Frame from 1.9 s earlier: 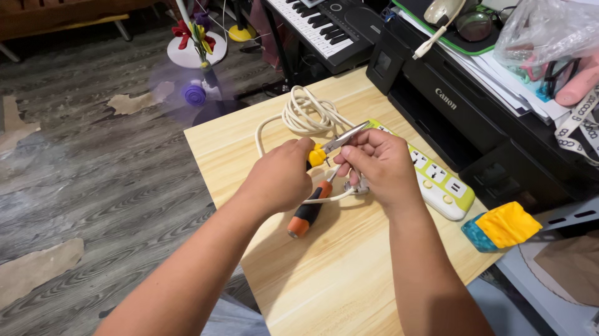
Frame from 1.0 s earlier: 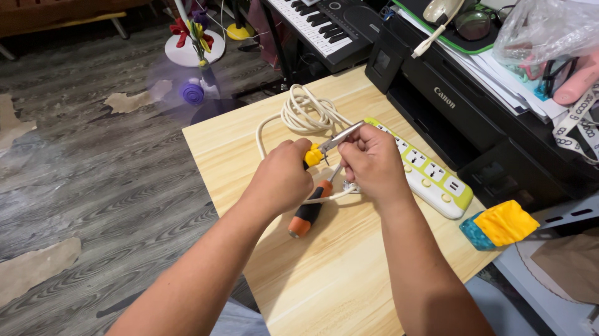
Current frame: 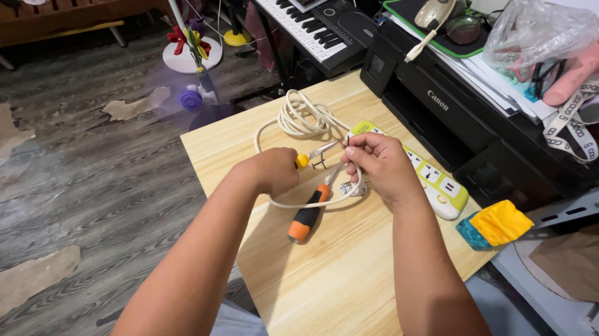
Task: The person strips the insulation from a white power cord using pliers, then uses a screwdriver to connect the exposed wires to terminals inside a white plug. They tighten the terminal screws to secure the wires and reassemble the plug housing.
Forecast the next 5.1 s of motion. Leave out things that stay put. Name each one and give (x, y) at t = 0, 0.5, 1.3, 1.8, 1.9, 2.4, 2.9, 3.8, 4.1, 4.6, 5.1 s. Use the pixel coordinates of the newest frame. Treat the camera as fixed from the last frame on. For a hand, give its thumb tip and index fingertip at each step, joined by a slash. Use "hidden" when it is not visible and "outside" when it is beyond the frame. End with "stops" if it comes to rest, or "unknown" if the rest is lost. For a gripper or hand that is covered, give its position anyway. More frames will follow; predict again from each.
yellow-handled needle-nose pliers: (303, 161) (306, 143) (305, 159) (301, 159) (301, 160) (315, 149) (321, 147) (323, 145) (321, 147) stops
left hand: (288, 172)/(291, 169) (294, 161)/(303, 138) (289, 182)/(301, 158) (287, 176)/(295, 168) (287, 175)/(292, 171) (298, 166)/(306, 156) (306, 164)/(309, 159) (307, 166)/(314, 156) (306, 165)/(311, 162) (301, 168)/(308, 161) (311, 169)/(310, 156)
right hand: (347, 149)/(344, 148) (344, 136)/(352, 131) (347, 135)/(354, 128) (343, 142)/(350, 135) (343, 143)/(349, 136) (348, 143)/(350, 139) (349, 139)/(349, 139) (344, 142)/(343, 141) (341, 143)/(339, 144) stops

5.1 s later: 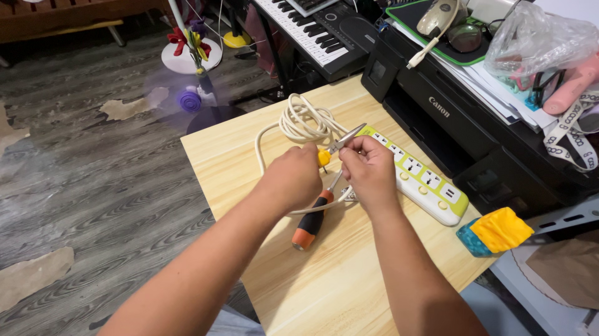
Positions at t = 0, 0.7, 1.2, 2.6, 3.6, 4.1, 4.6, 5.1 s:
yellow-handled needle-nose pliers: (325, 156) (319, 158) (315, 155) (318, 144) (303, 140) stops
left hand: (311, 174)/(310, 162) (305, 173)/(309, 164) (302, 169)/(305, 163) (317, 155)/(302, 139) (352, 148)/(355, 143) (354, 155)/(352, 153) (348, 145)/(346, 146) (349, 148)/(347, 151)
right hand: (341, 150)/(342, 152) (339, 149)/(340, 153) (339, 150)/(341, 155) (365, 141)/(367, 137) (362, 150)/(358, 139) (359, 148)/(358, 146) (361, 146)/(357, 144) (356, 150)/(354, 144)

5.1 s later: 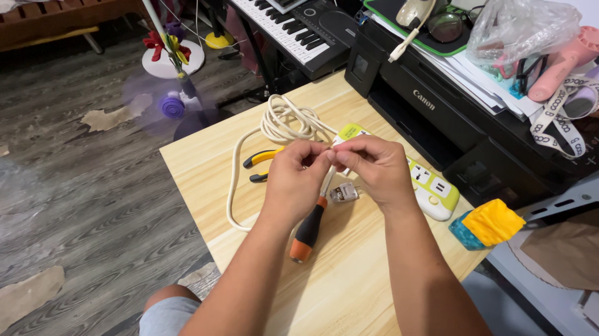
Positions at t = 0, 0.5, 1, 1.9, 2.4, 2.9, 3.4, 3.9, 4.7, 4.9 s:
white power cord: (284, 123) (290, 120) (297, 121) (295, 123) (292, 122) (293, 124) (291, 123) (291, 123) (297, 122) (297, 122)
left hand: (332, 154)/(331, 157) (329, 158)/(324, 154) (325, 158)/(324, 163) (328, 158)/(325, 160) (331, 166)/(328, 161) (326, 161)/(324, 163) (327, 165)/(324, 164) (324, 161)/(322, 165) stops
right hand: (340, 155)/(337, 149) (341, 148)/(337, 160) (337, 158)/(333, 150) (338, 161)/(339, 152) (342, 158)/(340, 168) (338, 162)/(338, 161) (343, 158)/(340, 166) (334, 163)/(335, 155) (328, 161)/(331, 151) (332, 160)/(329, 159)

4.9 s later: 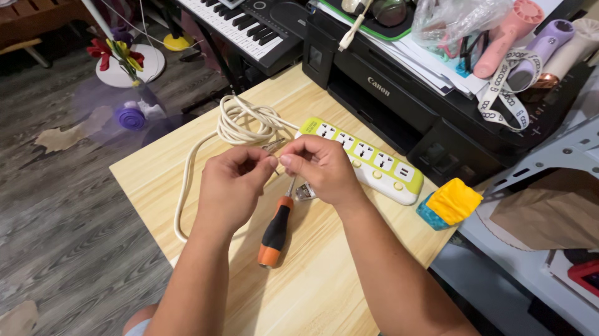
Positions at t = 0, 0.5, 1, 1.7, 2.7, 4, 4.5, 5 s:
left hand: (273, 159)/(272, 164) (269, 162)/(268, 164) (272, 165)/(272, 166) (266, 177)/(273, 188) (280, 175)/(280, 179) (284, 180)/(287, 185) (285, 176)/(282, 171) (281, 169)/(284, 176)
right hand: (285, 159)/(283, 159) (300, 152)/(294, 149) (286, 162)/(286, 165) (288, 182)/(279, 163) (306, 163)/(298, 143) (293, 175)/(291, 172) (297, 162)/(296, 172) (294, 172)/(289, 165)

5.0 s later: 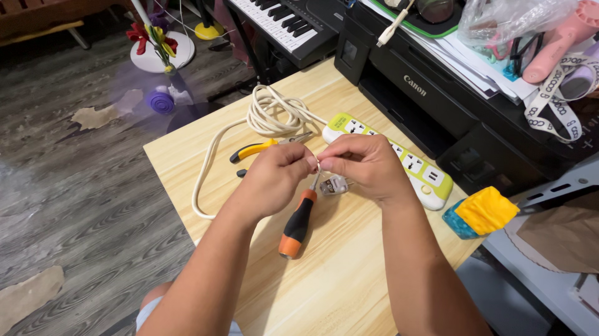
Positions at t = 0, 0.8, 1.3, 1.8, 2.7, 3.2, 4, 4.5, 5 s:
left hand: (314, 160)/(315, 168) (319, 163)/(315, 164) (320, 170)/(315, 167) (308, 165)/(308, 171) (307, 165)/(306, 172) (317, 174)/(313, 170) (313, 170)/(306, 174) (309, 168)/(307, 170) (311, 172)/(305, 173)
right hand: (325, 165)/(321, 158) (338, 156)/(336, 144) (331, 160)/(331, 166) (324, 162)/(319, 157) (327, 165)/(320, 149) (326, 160)/(325, 171) (323, 162)/(324, 166) (334, 154)/(330, 144) (321, 161)/(323, 166)

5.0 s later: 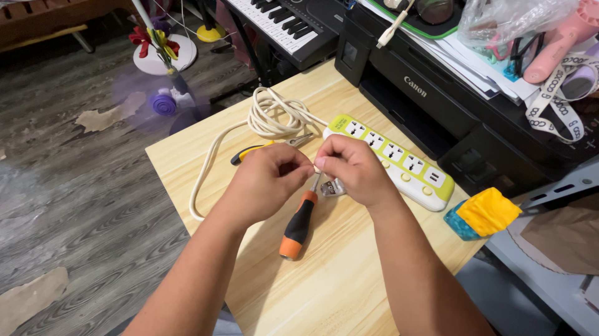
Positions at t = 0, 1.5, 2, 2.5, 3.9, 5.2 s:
left hand: (309, 172)/(303, 173) (306, 180)/(309, 178) (300, 172)/(303, 167) (305, 167)/(307, 163) (305, 167)/(305, 163) (320, 222)/(301, 198)
right hand: (319, 161)/(321, 166) (322, 165)/(324, 169) (333, 143)/(331, 144) (317, 163)/(317, 158) (325, 155)/(319, 162) (343, 190)/(337, 170)

